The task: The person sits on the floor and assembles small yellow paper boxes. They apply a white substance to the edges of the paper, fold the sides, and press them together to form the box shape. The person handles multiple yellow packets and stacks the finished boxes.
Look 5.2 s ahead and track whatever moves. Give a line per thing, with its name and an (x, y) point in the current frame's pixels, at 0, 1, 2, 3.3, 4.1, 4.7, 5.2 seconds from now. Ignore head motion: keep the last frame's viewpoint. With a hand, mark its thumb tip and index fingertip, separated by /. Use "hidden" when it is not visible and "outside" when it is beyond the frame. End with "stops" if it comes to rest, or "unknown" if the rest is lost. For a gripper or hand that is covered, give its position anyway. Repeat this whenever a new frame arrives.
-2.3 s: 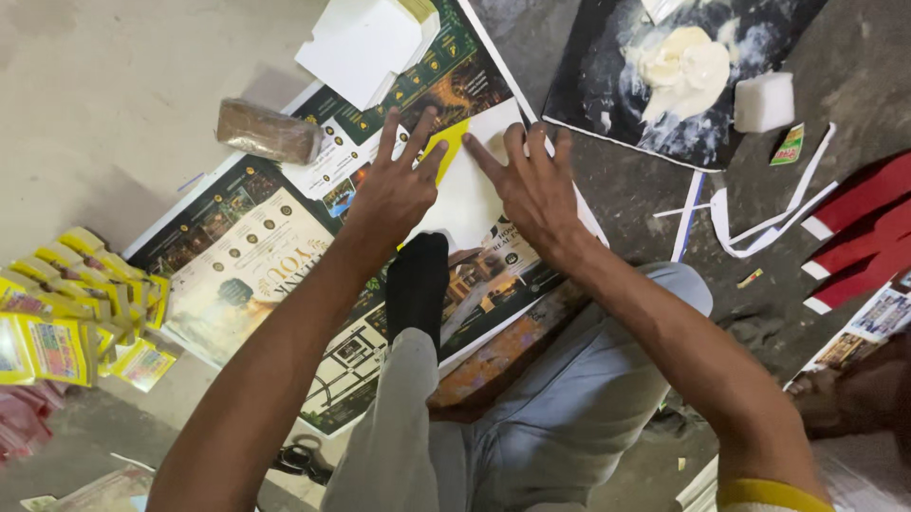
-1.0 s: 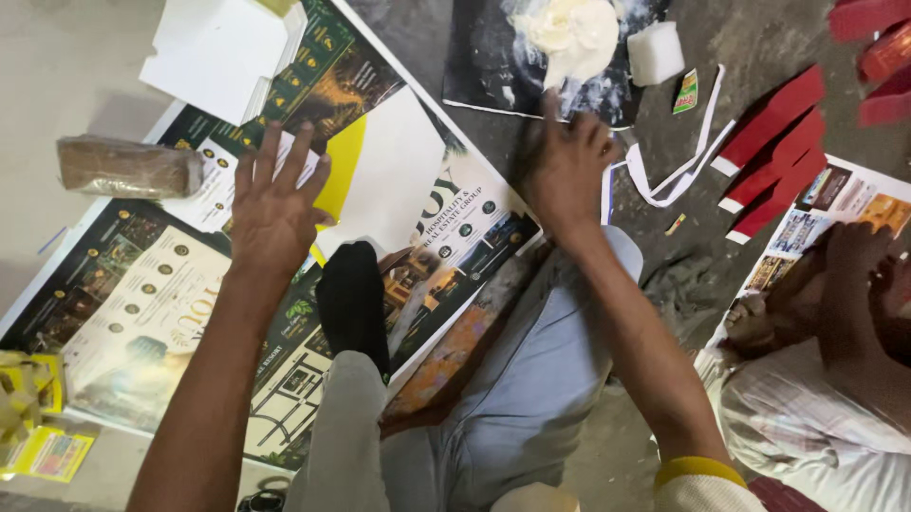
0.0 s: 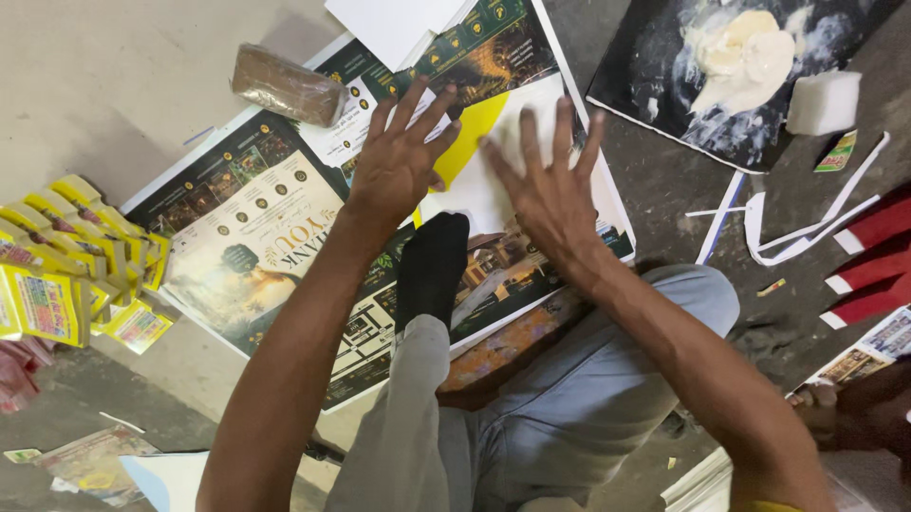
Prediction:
left hand: (441, 183)/(455, 126) (442, 154)/(454, 132) (447, 157)/(462, 129) (425, 155)/(437, 139) (401, 172)/(395, 132) (312, 295)/(287, 279) (278, 341)/(223, 335)
right hand: (521, 180)/(481, 144) (535, 177)/(501, 140) (523, 208)/(501, 171) (569, 219)/(572, 170) (700, 389)/(707, 394) (720, 372)/(720, 374) (767, 268)/(774, 270)

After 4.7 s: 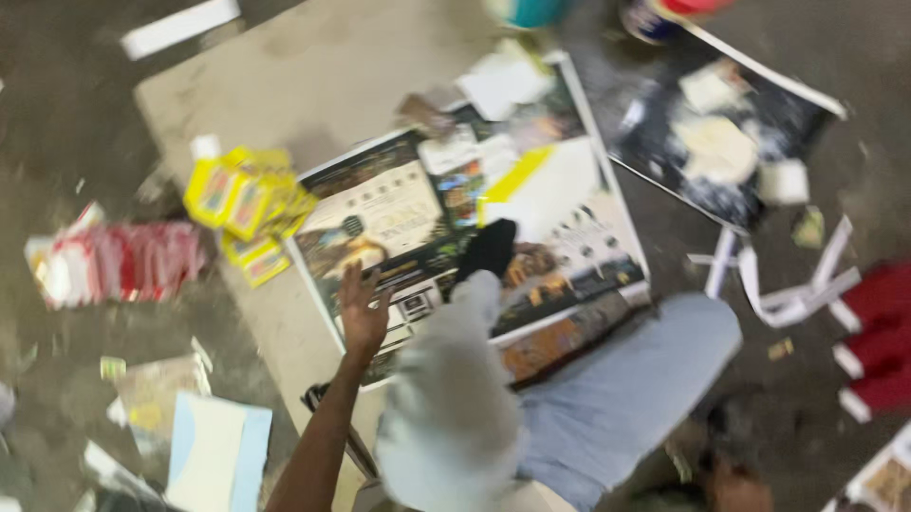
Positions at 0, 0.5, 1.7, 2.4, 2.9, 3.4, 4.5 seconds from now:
light blue and white paper sheet: (218, 452) (218, 452) (230, 449) (385, 294) stops
glossy printed card: (159, 395) (159, 395) (159, 395) (165, 407) (172, 411) (304, 293) (538, 210)
left hand: (390, 291)/(377, 273) (352, 324)/(315, 308) (273, 412)/(257, 400) (222, 381)/(193, 385) (237, 383)/(197, 397) (296, 344)/(277, 330) (536, 223)/(547, 197)
right hand: (747, 448)/(748, 451) (764, 311)/(770, 314) (545, 243)/(555, 247) (571, 253)/(581, 258) (639, 380)/(644, 386) (617, 443)/(668, 450) (549, 151)/(556, 155)

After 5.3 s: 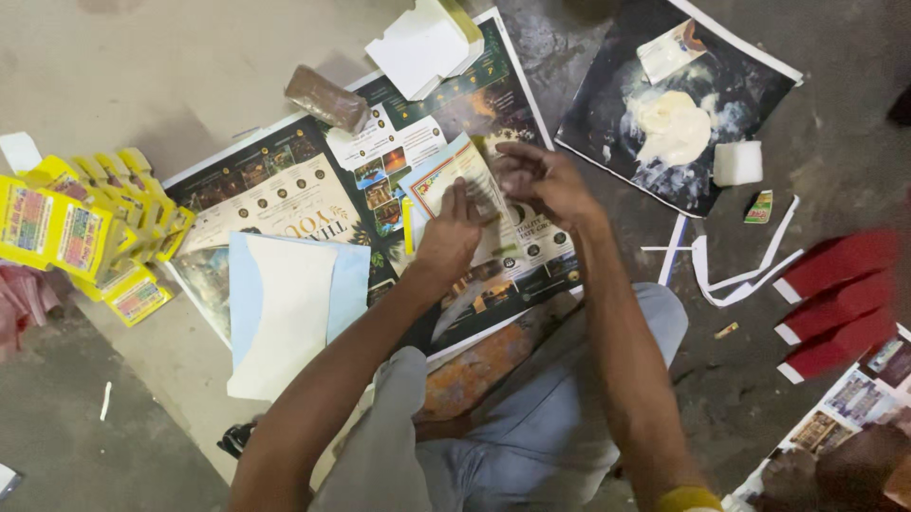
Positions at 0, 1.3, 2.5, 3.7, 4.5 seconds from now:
stack of yellow box blanks: (448, 213) (421, 181) (423, 186) stops
glossy printed card: (463, 199) (380, 199) stops
left hand: (458, 234)/(464, 195) (380, 256)/(380, 234) (386, 263)/(394, 240) (395, 263)/(400, 243) (397, 271)/(404, 247)
right hand: (503, 179)/(494, 149) (404, 234)/(414, 186) (414, 234)/(404, 194) (417, 232)/(414, 188) (415, 238)/(409, 202)

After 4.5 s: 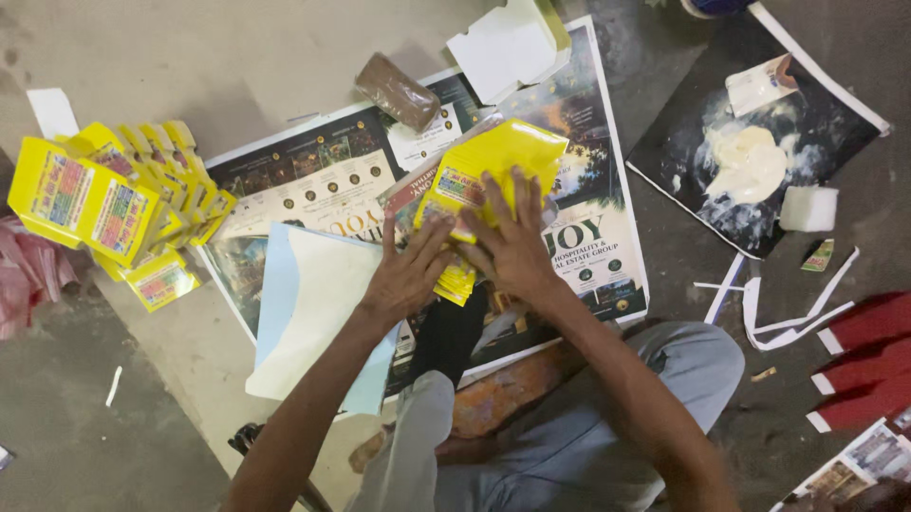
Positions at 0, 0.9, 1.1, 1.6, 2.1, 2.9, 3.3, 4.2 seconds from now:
left hand: (435, 276)/(446, 252) (438, 276)/(451, 250) (440, 282)/(452, 246) (440, 276)/(452, 250) (441, 284)/(457, 251) (451, 291)/(457, 248) (459, 281)/(466, 243) (460, 288)/(466, 246)
right hand: (463, 246)/(464, 208) (471, 242)/(478, 193) (471, 240)/(478, 196) (470, 241)/(481, 196) (474, 241)/(483, 194) (473, 243)/(477, 202) (482, 232)/(496, 185) (478, 239)/(487, 194)

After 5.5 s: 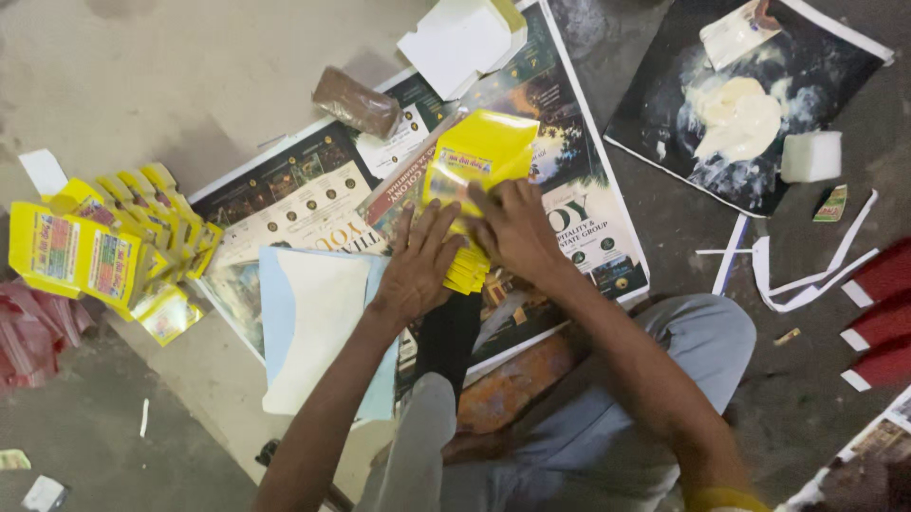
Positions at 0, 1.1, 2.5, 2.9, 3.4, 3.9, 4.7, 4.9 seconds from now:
right hand: (471, 226)/(471, 191) (473, 223)/(473, 181) (480, 220)/(477, 179) (474, 223)/(468, 189) (476, 217)/(473, 179) (475, 213)/(482, 176) (479, 209)/(483, 169) (482, 209)/(493, 171)

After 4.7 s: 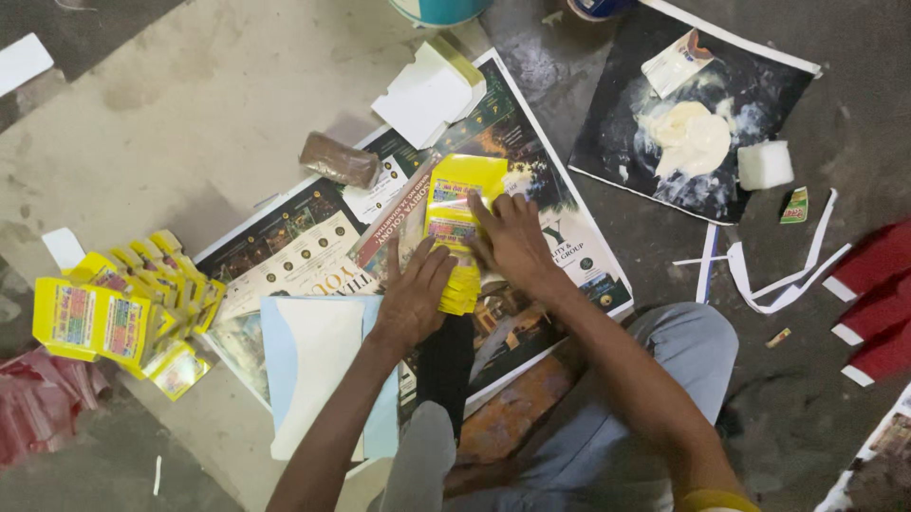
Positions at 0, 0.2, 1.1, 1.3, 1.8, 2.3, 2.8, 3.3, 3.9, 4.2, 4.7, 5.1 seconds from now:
right hand: (464, 242)/(464, 206) (467, 242)/(473, 206) (470, 238)/(467, 208) (464, 246)/(461, 218) (472, 232)/(464, 225) (480, 229)/(475, 226) (477, 232)/(476, 228) (466, 244)/(468, 225) (469, 244)/(472, 212) (472, 245)/(474, 213) (471, 245)/(473, 208) (469, 242)/(468, 207)

